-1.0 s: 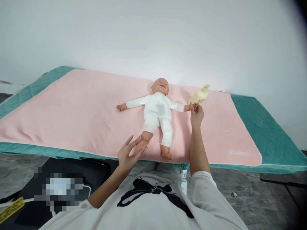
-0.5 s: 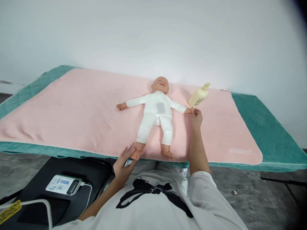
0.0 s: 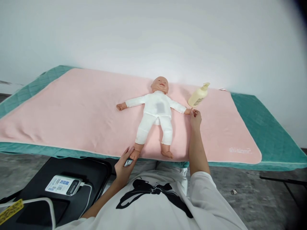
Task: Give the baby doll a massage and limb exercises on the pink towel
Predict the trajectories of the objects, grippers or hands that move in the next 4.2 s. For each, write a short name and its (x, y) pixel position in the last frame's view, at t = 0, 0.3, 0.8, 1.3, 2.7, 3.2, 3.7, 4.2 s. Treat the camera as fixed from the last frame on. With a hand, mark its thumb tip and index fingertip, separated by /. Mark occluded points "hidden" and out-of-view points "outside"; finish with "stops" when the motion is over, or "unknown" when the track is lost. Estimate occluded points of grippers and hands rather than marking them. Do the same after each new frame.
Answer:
left hand: (135, 156)/(133, 150) (133, 153)/(131, 146) (140, 140)/(135, 130) (149, 127)/(145, 117) (138, 154)/(134, 147) (137, 158)/(134, 150) (136, 154)/(134, 149) (143, 141)/(138, 133)
right hand: (192, 111)/(193, 110) (194, 109)/(197, 107) (179, 110)/(180, 104) (165, 114)/(162, 111) (193, 111)/(194, 109) (192, 112)/(194, 111) (193, 109)/(196, 105) (174, 115)/(173, 111)

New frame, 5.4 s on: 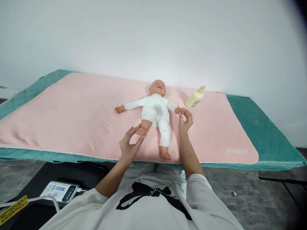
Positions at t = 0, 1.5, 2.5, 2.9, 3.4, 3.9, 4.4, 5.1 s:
left hand: (143, 136)/(137, 126) (133, 157)/(131, 153) (143, 130)/(137, 120) (144, 129)/(138, 118) (139, 142)/(135, 133) (134, 156)/(133, 148) (133, 157)/(133, 151) (133, 159)/(132, 153)
right hand: (181, 113)/(183, 109) (191, 113)/(192, 113) (166, 118)/(164, 114) (167, 117)/(165, 113) (189, 109)/(192, 105) (192, 114)/(194, 111) (189, 116)/(190, 115) (189, 115)/(192, 112)

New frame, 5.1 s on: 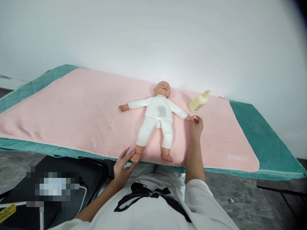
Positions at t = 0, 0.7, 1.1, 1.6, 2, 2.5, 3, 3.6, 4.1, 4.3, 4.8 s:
left hand: (134, 158)/(134, 152) (146, 141)/(143, 131) (150, 128)/(147, 118) (150, 132)/(147, 122) (141, 149)/(138, 139) (136, 159)/(134, 152) (135, 159)/(134, 154) (121, 155)/(122, 144) (119, 112)/(122, 110) (118, 108)/(122, 106) (123, 98)/(125, 99)
right hand: (192, 118)/(196, 116) (178, 116)/(179, 110) (168, 119)/(165, 113) (172, 118)/(169, 112) (187, 114)/(190, 109) (194, 116)/(197, 113) (192, 119)/(195, 116) (192, 129)/(197, 125) (170, 155)/(176, 146) (166, 155)/(174, 147) (166, 157)/(173, 149)

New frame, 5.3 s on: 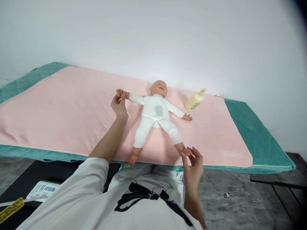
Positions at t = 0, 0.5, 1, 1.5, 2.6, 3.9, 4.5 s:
left hand: (123, 94)/(122, 93) (148, 108)/(146, 102) (152, 114)/(151, 111) (146, 108)/(143, 104) unknown
right hand: (183, 153)/(192, 148) (179, 138)/(186, 131) (170, 124)/(176, 118) (175, 129)/(183, 123) (169, 159)/(173, 153) (180, 139)/(189, 135) (177, 126)/(184, 120)

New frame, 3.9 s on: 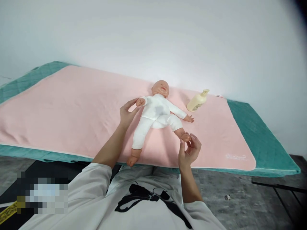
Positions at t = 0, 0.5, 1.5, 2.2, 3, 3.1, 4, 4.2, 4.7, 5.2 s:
left hand: (141, 107)/(138, 99) (150, 117)/(151, 110) (131, 101)/(127, 96) (119, 103)/(117, 101) (125, 100)/(119, 95) (130, 101)/(124, 96) (150, 117)/(152, 112) (150, 117)/(152, 113) (147, 113)/(146, 107) (128, 101)/(120, 92)
right hand: (182, 142)/(192, 137) (179, 128)/(187, 122) (184, 144)/(193, 138) (173, 160)/(177, 156) (178, 158)/(186, 154) (179, 155)/(187, 151) (174, 126)/(182, 119) (174, 125)/(181, 118) (177, 128)/(185, 122) (180, 146)/(190, 140)

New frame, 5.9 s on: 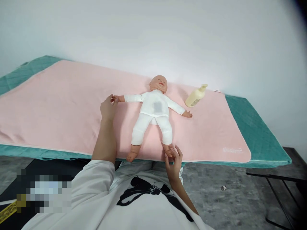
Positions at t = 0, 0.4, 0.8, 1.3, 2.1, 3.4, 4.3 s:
left hand: (118, 100)/(115, 96) (121, 102)/(114, 96) (125, 98)/(117, 90) (143, 110)/(142, 103) (146, 113)/(149, 108) (121, 98)/(117, 93) (116, 96)/(116, 96)
right hand: (168, 155)/(171, 148) (168, 155)/(173, 148) (175, 153)/(185, 151) (177, 139)/(188, 136) (171, 121)/(178, 116) (170, 155)/(176, 148) (168, 155)/(176, 148)

